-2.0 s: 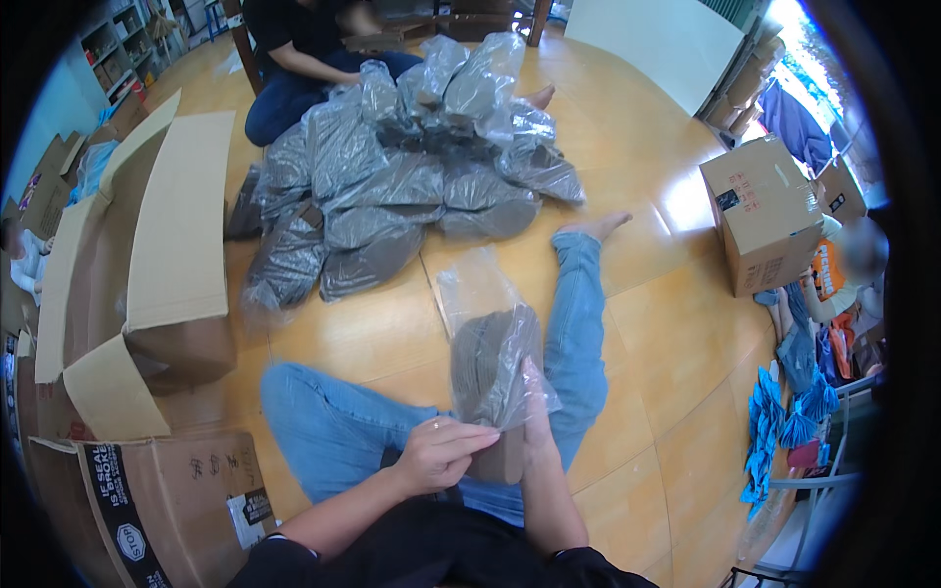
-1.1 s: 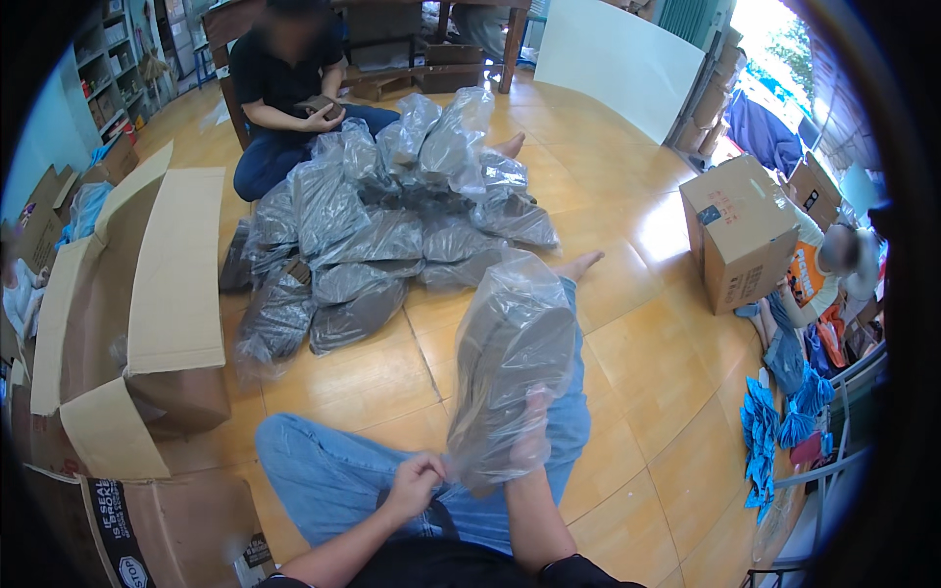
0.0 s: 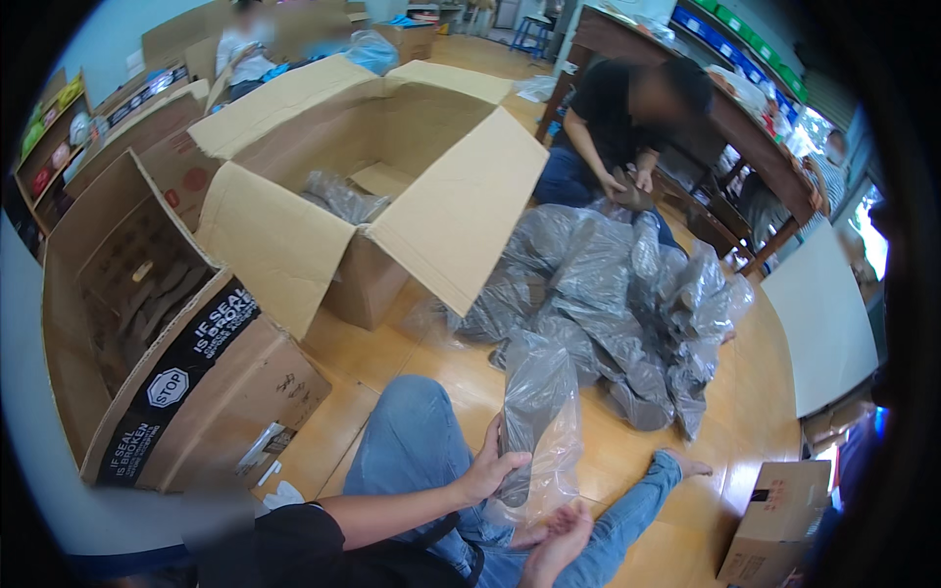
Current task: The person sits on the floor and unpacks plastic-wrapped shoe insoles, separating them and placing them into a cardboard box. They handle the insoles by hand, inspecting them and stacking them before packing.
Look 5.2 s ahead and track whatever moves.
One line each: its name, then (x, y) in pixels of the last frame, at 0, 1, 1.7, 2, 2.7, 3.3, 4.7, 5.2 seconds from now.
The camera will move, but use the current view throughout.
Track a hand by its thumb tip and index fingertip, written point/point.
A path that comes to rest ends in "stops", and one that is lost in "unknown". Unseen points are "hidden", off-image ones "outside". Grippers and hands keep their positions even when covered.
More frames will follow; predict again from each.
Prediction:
plastic-wrapped bundle of insoles: (538, 419) (559, 424) (510, 370) (541, 303) outside (395, 167) (347, 211) (340, 211)
left hand: (528, 456)/(511, 413) (548, 471)/(537, 416) (501, 414)/(534, 416) (546, 355)/(537, 320) (525, 16)/(572, 24) (383, 138)/(377, 162) (386, 241)/(376, 227) (381, 238)/(377, 226)
right hand: (589, 510)/(586, 497) (548, 520)/(545, 492) (486, 498)/(534, 455) (548, 448)/(542, 400) (623, 233)/(556, 234) (668, 525)/(674, 526) (668, 526)/(665, 528) (666, 526)/(657, 530)

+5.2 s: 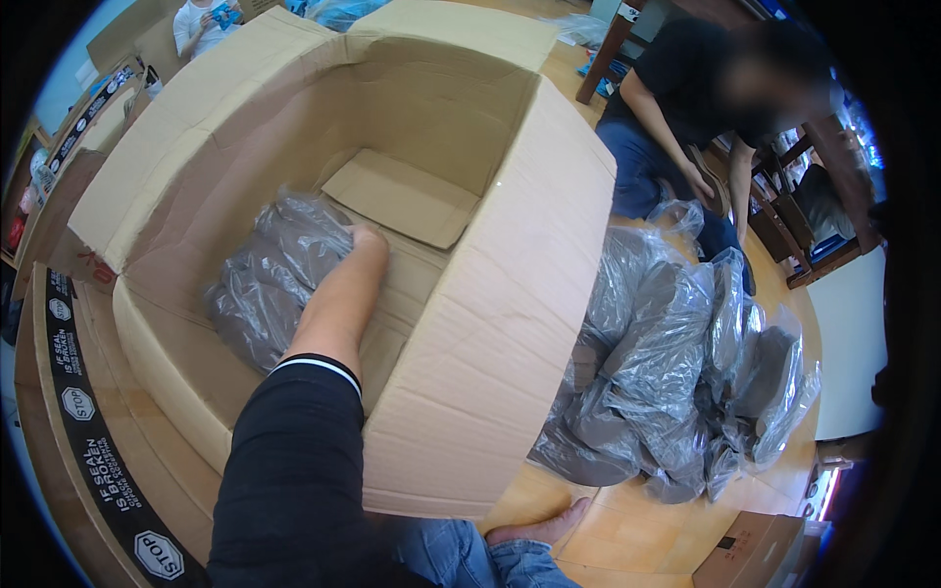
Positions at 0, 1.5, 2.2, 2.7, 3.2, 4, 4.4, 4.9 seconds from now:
plastic-wrapped bundle of insoles: (316, 240) (291, 261) stops
clear plastic bag: hidden (776, 391) outside (576, 563) (558, 585) (556, 577) (558, 569) (550, 573)
thick stack of brown insoles: hidden (783, 440) outside outside outside outside outside outside
left hand: (377, 265)/(371, 244) (728, 445)/(727, 389) (521, 557)/(548, 529) (551, 555)/(587, 536) outside outside/(546, 577) outside/(567, 567) (562, 581)/(567, 529)
right hand: outside (852, 411)/(852, 400) outside outside outside outside outside outside

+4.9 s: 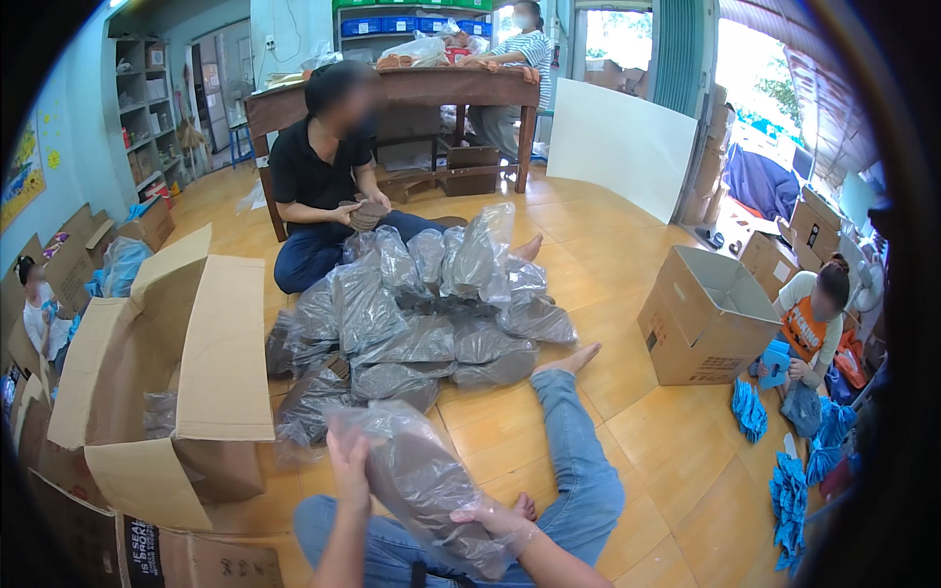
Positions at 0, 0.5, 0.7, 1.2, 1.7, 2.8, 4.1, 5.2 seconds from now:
clear plastic bag: (419, 478) (348, 462) (353, 473) (387, 497) stops
thick stack of brown insoles: (431, 492) (466, 512) (511, 487) (545, 463) (542, 458) (357, 479) (445, 472) (434, 458)
left hand: (358, 444)/(348, 423) (289, 433)/(286, 418) (282, 474)/(289, 465) (313, 525)/(318, 519) (291, 541)/(289, 526) (329, 490)/(387, 460) (412, 465)/(418, 467) (450, 483)/(398, 457)
right hand: (445, 517)/(435, 505) (506, 504)/(481, 503) (553, 489)/(515, 481) (588, 463)/(548, 444) (588, 460)/(562, 441) (489, 488)/(458, 482) (460, 471)/(471, 452) (462, 478)/(475, 452)

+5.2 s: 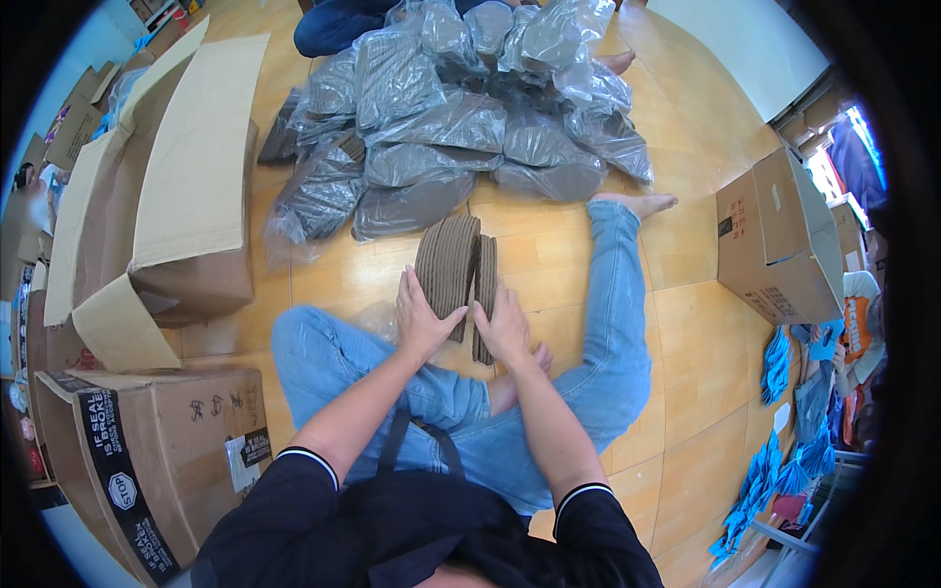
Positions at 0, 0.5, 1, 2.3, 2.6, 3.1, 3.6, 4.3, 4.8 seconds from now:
thick stack of brown insoles: (450, 273) (453, 271) (440, 287) (461, 280) (451, 278) (459, 278) (447, 273) (430, 286) (433, 286)
few brown insoles: hidden hidden hidden hidden (547, 289) (540, 293) (522, 299) (542, 280) (500, 278)
left hand: (462, 309)/(407, 266) (468, 289)/(419, 243) (429, 302)/(409, 278) (445, 279)/(474, 268) (431, 275)/(466, 262) (453, 283)/(464, 267) (442, 277)/(468, 272) (424, 304)/(424, 292) (405, 272)/(422, 279)
right hand: (478, 306)/(501, 276) (488, 297)/(512, 283) (488, 302)/(509, 289) (496, 299)/(498, 271) (538, 289)/(546, 257) (523, 288)/(554, 256) (509, 289)/(546, 258) (552, 265)/(573, 253) (459, 288)/(479, 270)

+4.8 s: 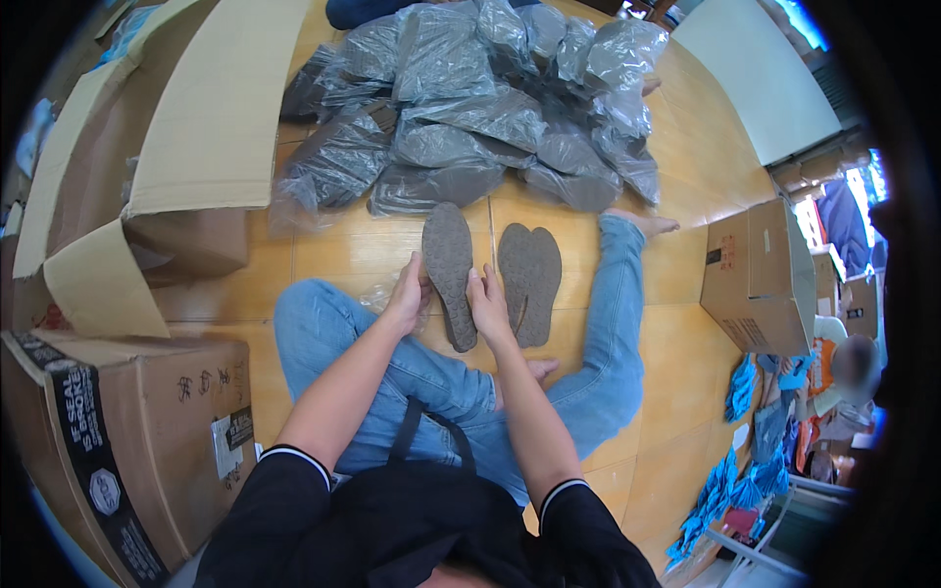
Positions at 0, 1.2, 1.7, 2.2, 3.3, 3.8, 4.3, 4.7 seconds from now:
thick stack of brown insoles: (448, 273) (453, 272) (455, 277) (441, 260) (448, 264) (444, 258) (416, 245) (427, 248)
small stack of brown insoles: hidden hidden hidden (477, 278) (521, 293) (515, 285) (534, 286) (514, 281)
left hand: (420, 255)/(431, 264) (432, 256)/(441, 269) (435, 250)/(447, 263) (425, 246)/(452, 240) (433, 253)/(449, 239) (428, 249)/(447, 239) (398, 234)/(422, 223) (411, 237)/(425, 222)
right hand: (473, 279)/(492, 263) (492, 281)/(523, 260) (458, 275)/(466, 265) (477, 281)/(478, 267) (525, 284)/(522, 268) (513, 279)/(513, 266) (526, 275)/(532, 263) (502, 270)/(499, 262)

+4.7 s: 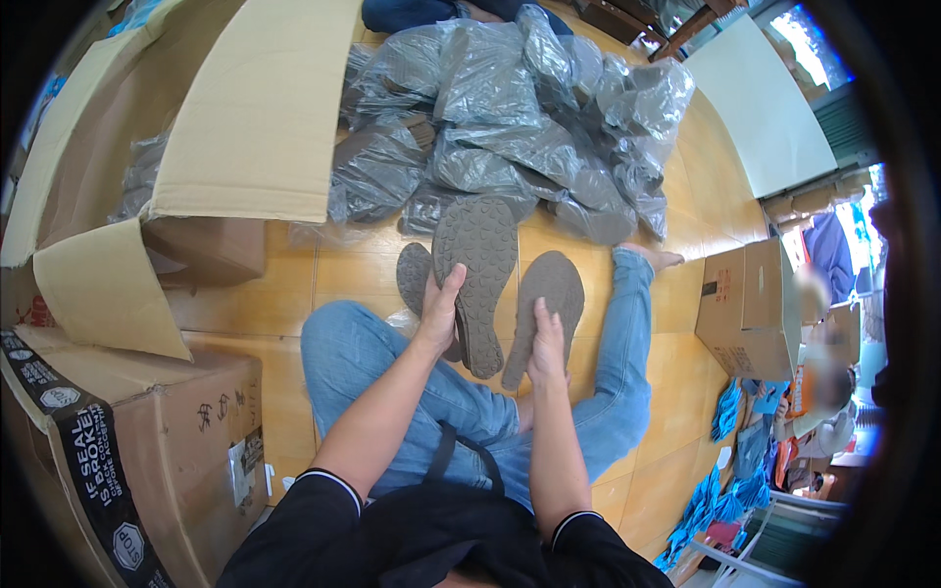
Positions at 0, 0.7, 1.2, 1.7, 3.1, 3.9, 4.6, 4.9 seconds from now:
thick stack of brown insoles: (476, 279) (487, 309) (505, 326) (526, 333) (371, 295) (380, 298) stops
small stack of brown insoles: (544, 312) (566, 334) (570, 337) (555, 340) (588, 342) (645, 312) (514, 307) (512, 302)
left hand: (458, 266)/(463, 249) (474, 289)/(482, 280) (502, 312)/(491, 296) (541, 341)/(512, 292) (346, 256)/(382, 256) (352, 256)/(386, 255) stops
right hand: (535, 301)/(529, 292) (573, 330)/(567, 312) (583, 326)/(565, 312) (573, 331)/(557, 315) (613, 346)/(597, 310) (650, 309)/(642, 293) (520, 305)/(546, 288) (500, 337)/(521, 312)

